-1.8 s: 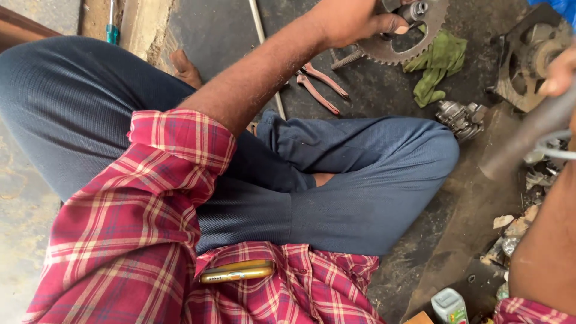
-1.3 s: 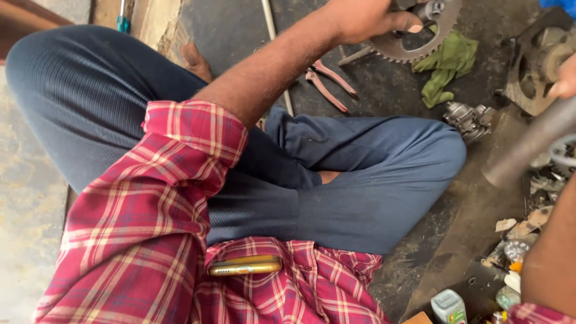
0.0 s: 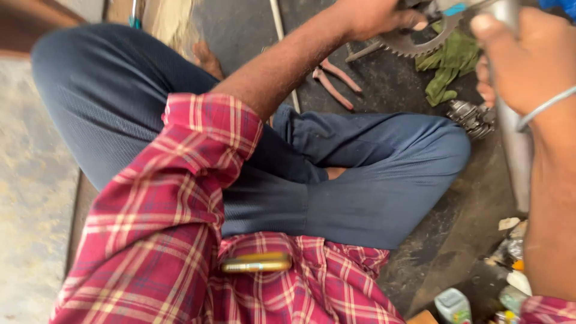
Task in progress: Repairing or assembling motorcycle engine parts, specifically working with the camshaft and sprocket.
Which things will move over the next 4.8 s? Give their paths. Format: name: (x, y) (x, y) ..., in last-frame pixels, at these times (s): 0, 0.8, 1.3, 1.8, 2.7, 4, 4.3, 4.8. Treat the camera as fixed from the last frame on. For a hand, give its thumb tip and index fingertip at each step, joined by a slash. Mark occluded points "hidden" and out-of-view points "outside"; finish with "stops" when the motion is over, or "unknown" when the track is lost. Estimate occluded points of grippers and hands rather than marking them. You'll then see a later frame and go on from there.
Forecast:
steel hammer with blue-painted head: (508, 81) (527, 94) (468, 159) (357, 132) (349, 116) stops
short steel camshaft with bearing: (423, 13) (431, 21) (428, 15) (352, 82) (349, 119) stops
left hand: (426, 24)/(425, 1) (425, 38)/(437, 11) (430, 25)/(419, 5) (354, 60)/(349, 66) (350, 102)/(346, 112) (339, 105)/(338, 142) (340, 102)/(336, 148) (347, 95)/(338, 144)
right hand: (481, 21)/(483, 44) (476, 51)/(475, 65) (463, 140)/(447, 155) (324, 140)/(324, 114) (360, 125)/(364, 111) (345, 132)/(356, 108) (354, 129)/(356, 106) (372, 121)/(356, 105)

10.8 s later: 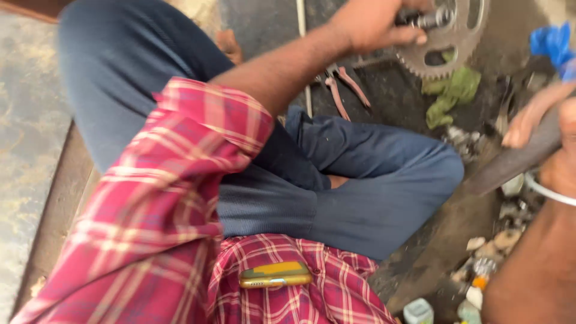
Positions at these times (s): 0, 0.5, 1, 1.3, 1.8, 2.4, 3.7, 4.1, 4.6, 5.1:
steel hammer with blue-painted head: hidden (476, 79) (471, 86) (503, 97) (497, 96) (487, 94) (414, 171) (372, 171) (361, 141) (345, 122)
short steel camshaft with bearing: (425, 20) (415, 25) (420, 30) (421, 26) (423, 24) (427, 24) (420, 3) (426, 15) (397, 66) (384, 86)
left hand: (422, 42)/(427, 11) (416, 43)/(425, 17) (414, 46)/(421, 21) (413, 45)/(417, 20) (417, 43)/(422, 14) (420, 42)/(426, 16) (435, 13)/(424, 1) (445, 15)/(412, 34) (410, 63)/(387, 82) (394, 67)/(379, 68)

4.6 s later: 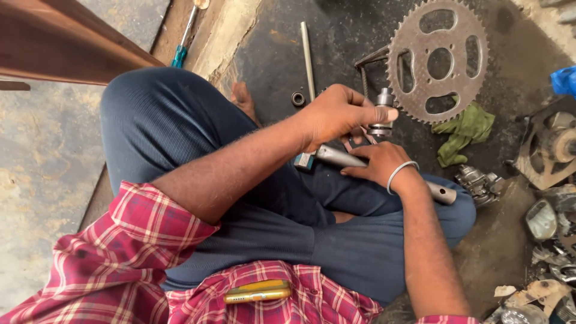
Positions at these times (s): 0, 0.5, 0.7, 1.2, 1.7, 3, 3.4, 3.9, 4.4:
steel hammer with blue-painted head: (369, 168) (352, 149) (352, 149) (352, 149) (352, 149) (352, 149) (346, 142) (349, 140) (474, 160)
short steel camshaft with bearing: (383, 112) (376, 127) (374, 131) (375, 135) (370, 132) (385, 112) (419, 48) (418, 55) (416, 59)
left hand: (393, 113)/(376, 126) (382, 110)/(373, 105) (377, 105)/(376, 117) (378, 112)/(378, 129) (372, 110)/(371, 117) (389, 113)/(398, 79) (421, 57)/(420, 33) (413, 74)/(430, 40) (409, 80)/(417, 35)
right hand: (346, 172)/(354, 152) (360, 153)/(367, 141) (373, 141)/(395, 119) (364, 148)/(388, 122) (364, 148)/(387, 127) (374, 130)/(396, 127) (342, 157)/(351, 131) (338, 153)/(341, 132) (433, 169)/(460, 157)

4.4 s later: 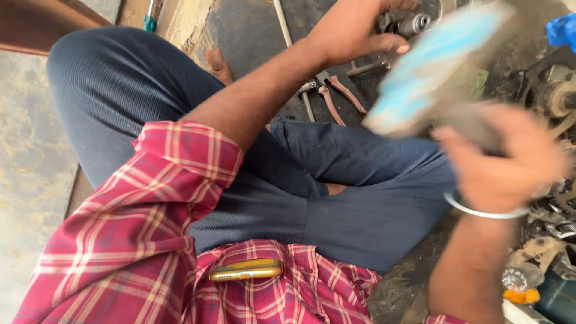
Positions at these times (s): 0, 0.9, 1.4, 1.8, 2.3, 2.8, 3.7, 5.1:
steel hammer with blue-painted head: (472, 121) (561, 123) (509, 89) (533, 103) (454, 105) (361, 123) (406, 99) (406, 99)
short steel camshaft with bearing: (409, 26) (406, 16) (400, 19) (398, 21) (351, 39) (307, 57) (349, 104) (374, 106)
left hand: (404, 48)/(410, 2) (407, 37)/(408, 10) (403, 39)/(403, 9) (401, 41)/(402, 10) unknown
right hand: (437, 131)/(463, 116) outside/(553, 118) (487, 70)/(494, 83) (526, 60)/(520, 76) (431, 102)/(439, 113) (332, 129)/(345, 112) (480, 280)/(496, 274) (375, 119)/(373, 100)

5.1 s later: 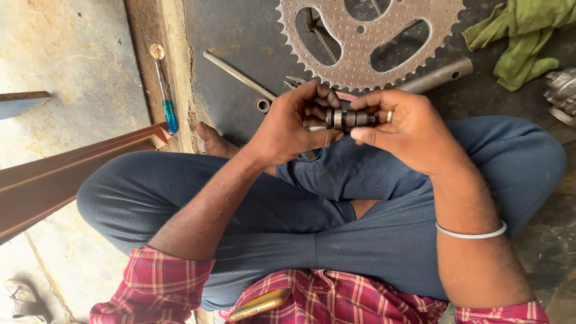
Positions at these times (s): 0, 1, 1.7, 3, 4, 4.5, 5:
short steel camshaft with bearing: (351, 119) (350, 120) (355, 120) (350, 123) (366, 139) (377, 103) (359, 109)
left hand: (339, 137)/(335, 105) (340, 129)/(339, 107) (337, 130)/(341, 105) (338, 139)/(342, 108) (346, 161)/(352, 122) (360, 140)/(353, 119) (355, 138)/(371, 125)
right hand: (358, 135)/(352, 108) (361, 131)/(354, 111) (360, 131)/(355, 111) (358, 136)/(359, 115) (382, 152)/(381, 127) (395, 112)/(376, 90) (370, 123)/(359, 98)

